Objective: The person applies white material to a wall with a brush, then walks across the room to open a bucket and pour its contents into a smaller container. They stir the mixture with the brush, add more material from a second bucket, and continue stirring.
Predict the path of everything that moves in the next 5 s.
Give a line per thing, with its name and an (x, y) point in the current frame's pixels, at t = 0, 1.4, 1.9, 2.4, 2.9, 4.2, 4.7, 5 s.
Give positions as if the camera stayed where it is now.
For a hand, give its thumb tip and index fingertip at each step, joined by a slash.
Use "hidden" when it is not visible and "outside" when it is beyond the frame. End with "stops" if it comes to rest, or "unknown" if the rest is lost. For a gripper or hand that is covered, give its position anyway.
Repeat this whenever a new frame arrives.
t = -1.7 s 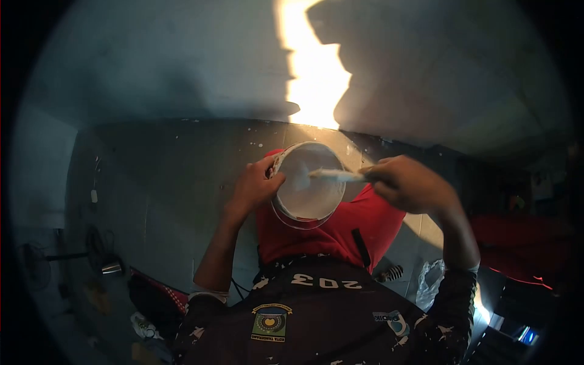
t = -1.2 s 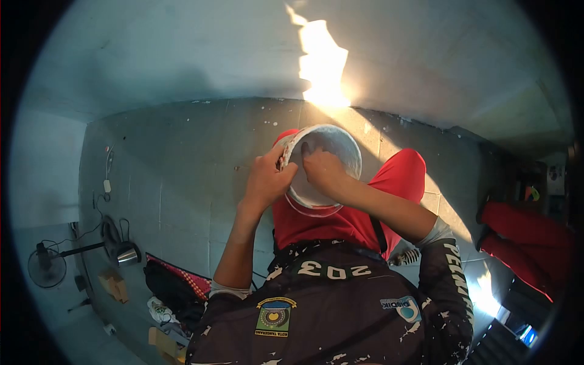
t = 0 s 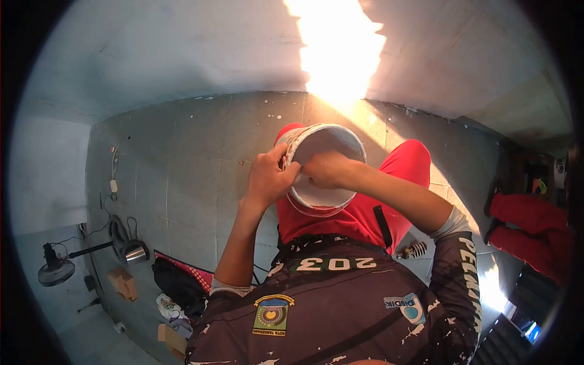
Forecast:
paintbrush: hidden (362, 171) (365, 170) (456, 93) (484, 38) (501, 22) (456, 70) (516, 22)
left hand: (292, 160)/(285, 159) (297, 155)/(290, 153) (301, 152)/(296, 150) (298, 155)/(293, 151) (295, 156)/(287, 156) stops
right hand: (314, 179)/(317, 174) (386, 165)/(382, 175) (385, 180)/(373, 187) (463, 115)/(456, 119) (487, 43)/(485, 49) (509, 36)/(500, 39) (459, 74)/(457, 81) (520, 31)/(517, 36)

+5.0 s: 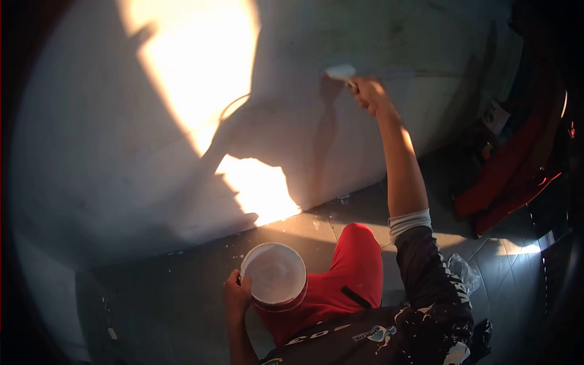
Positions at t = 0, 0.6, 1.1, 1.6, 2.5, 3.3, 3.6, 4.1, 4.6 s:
paintbrush: (345, 76) (336, 167) (350, 51) (350, 165) (355, 146) (366, 141) (384, 57) (371, 156) (381, 90)
left hand: (247, 277)/(244, 280) (242, 278)/(238, 283) (243, 279)/(241, 281) (245, 278)/(240, 281) (239, 285)/(234, 288) (243, 280)/(238, 284) stops
right hand: (353, 79)/(351, 87) (340, 166)/(340, 172) (362, 63)/(357, 71) (352, 162)/(353, 170) (359, 143)/(360, 149) (371, 138)/(371, 144) (394, 61)/(390, 67) (375, 152)/(377, 158) (391, 96)/(385, 103)

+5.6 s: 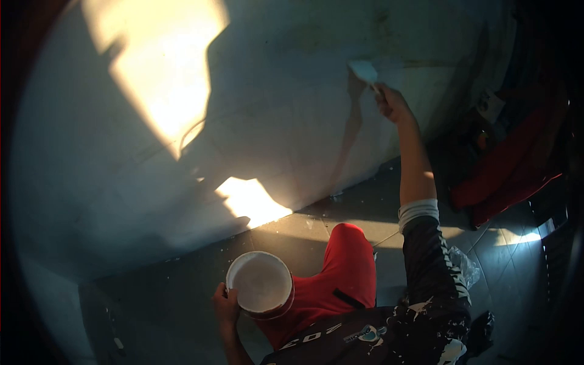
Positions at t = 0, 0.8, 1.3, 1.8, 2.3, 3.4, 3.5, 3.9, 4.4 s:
paintbrush: (368, 76) (367, 81) (351, 91) (325, 150) (294, 92) (272, 216) (264, 244) (260, 286) (250, 269)
right hand: (377, 81)/(371, 87) (378, 85)/(373, 92) (358, 94)/(358, 102) (327, 154)/(328, 161) (303, 99)/(304, 114) (291, 215)/(294, 224) (283, 237)/(288, 243) (274, 286)/(269, 282) (259, 279)/(255, 274)

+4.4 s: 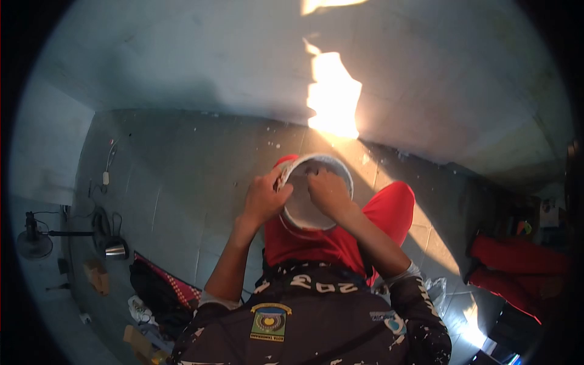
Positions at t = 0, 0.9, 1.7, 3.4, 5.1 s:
white paint bucket with red-marked rim: (316, 192) (339, 164) (34, 160) (66, 111) (51, 150)
left hand: (288, 182)/(278, 180) (300, 170)/(281, 170) (39, 193)/(50, 207) (45, 204)/(46, 203) (43, 204)/(44, 203)
right hand: (314, 187)/(313, 179) (361, 190)/(361, 162) (30, 128)/(33, 139) (75, 93)/(76, 93) (54, 147)/(55, 145)

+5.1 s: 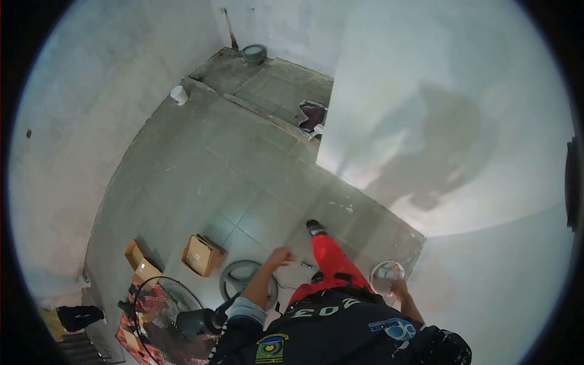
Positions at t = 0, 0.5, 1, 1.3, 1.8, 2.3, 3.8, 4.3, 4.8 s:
white paint bucket with red-marked rim: (387, 278) (357, 212) (330, 173) (297, 144) (269, 118) (218, 90) (190, 106) stops
left hand: (288, 249)/(288, 254) (233, 237)/(236, 238) (212, 207)/(216, 208) (168, 135)/(170, 138) (173, 139)/(177, 144) (165, 125)/(166, 129) (174, 100)/(175, 101) (174, 111)/(172, 113) (174, 112)/(172, 116)
right hand: (387, 282)/(389, 283) (354, 195)/(357, 203) (323, 163)/(325, 168) (294, 128)/(294, 131) (256, 105)/(261, 108) (211, 84)/(215, 84) (192, 82)/(195, 81) (182, 91)/(187, 90) (174, 93)/(174, 90)

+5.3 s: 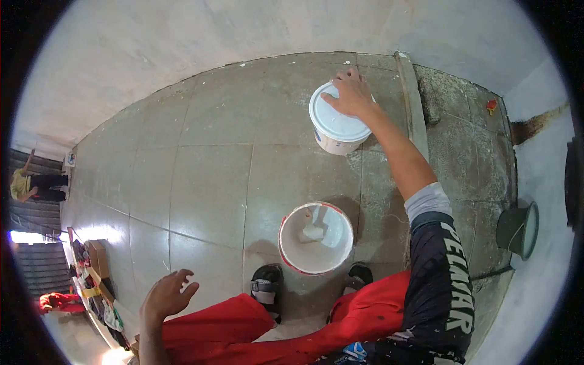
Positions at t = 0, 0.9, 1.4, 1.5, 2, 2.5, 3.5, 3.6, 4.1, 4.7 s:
white paint pail with handle: (339, 123) (359, 173) (358, 168) (358, 168) (358, 168) (358, 168) (358, 168) (358, 168) (358, 165) (363, 169)
round white lid: (341, 110) (361, 169) (361, 167) (361, 168) (362, 131) (262, 125) (273, 168) stops
left hand: (196, 284)/(189, 273) (212, 279)/(207, 264) (214, 277)/(208, 261) (214, 277)/(208, 261) (212, 278)/(206, 263) (196, 300)/(189, 288) (222, 263)/(218, 248) (226, 262)/(222, 247) (216, 276)/(210, 261) (239, 249)/(237, 232)
right hand: (325, 94)/(335, 80) (345, 172)/(341, 132) (349, 205)/(337, 140) (348, 204)/(336, 140) (362, 116)/(346, 96) (278, 89)/(266, 107) (389, 115)/(388, 123) (385, 127)/(384, 135) (391, 158)/(385, 163) (405, 176)/(400, 172)

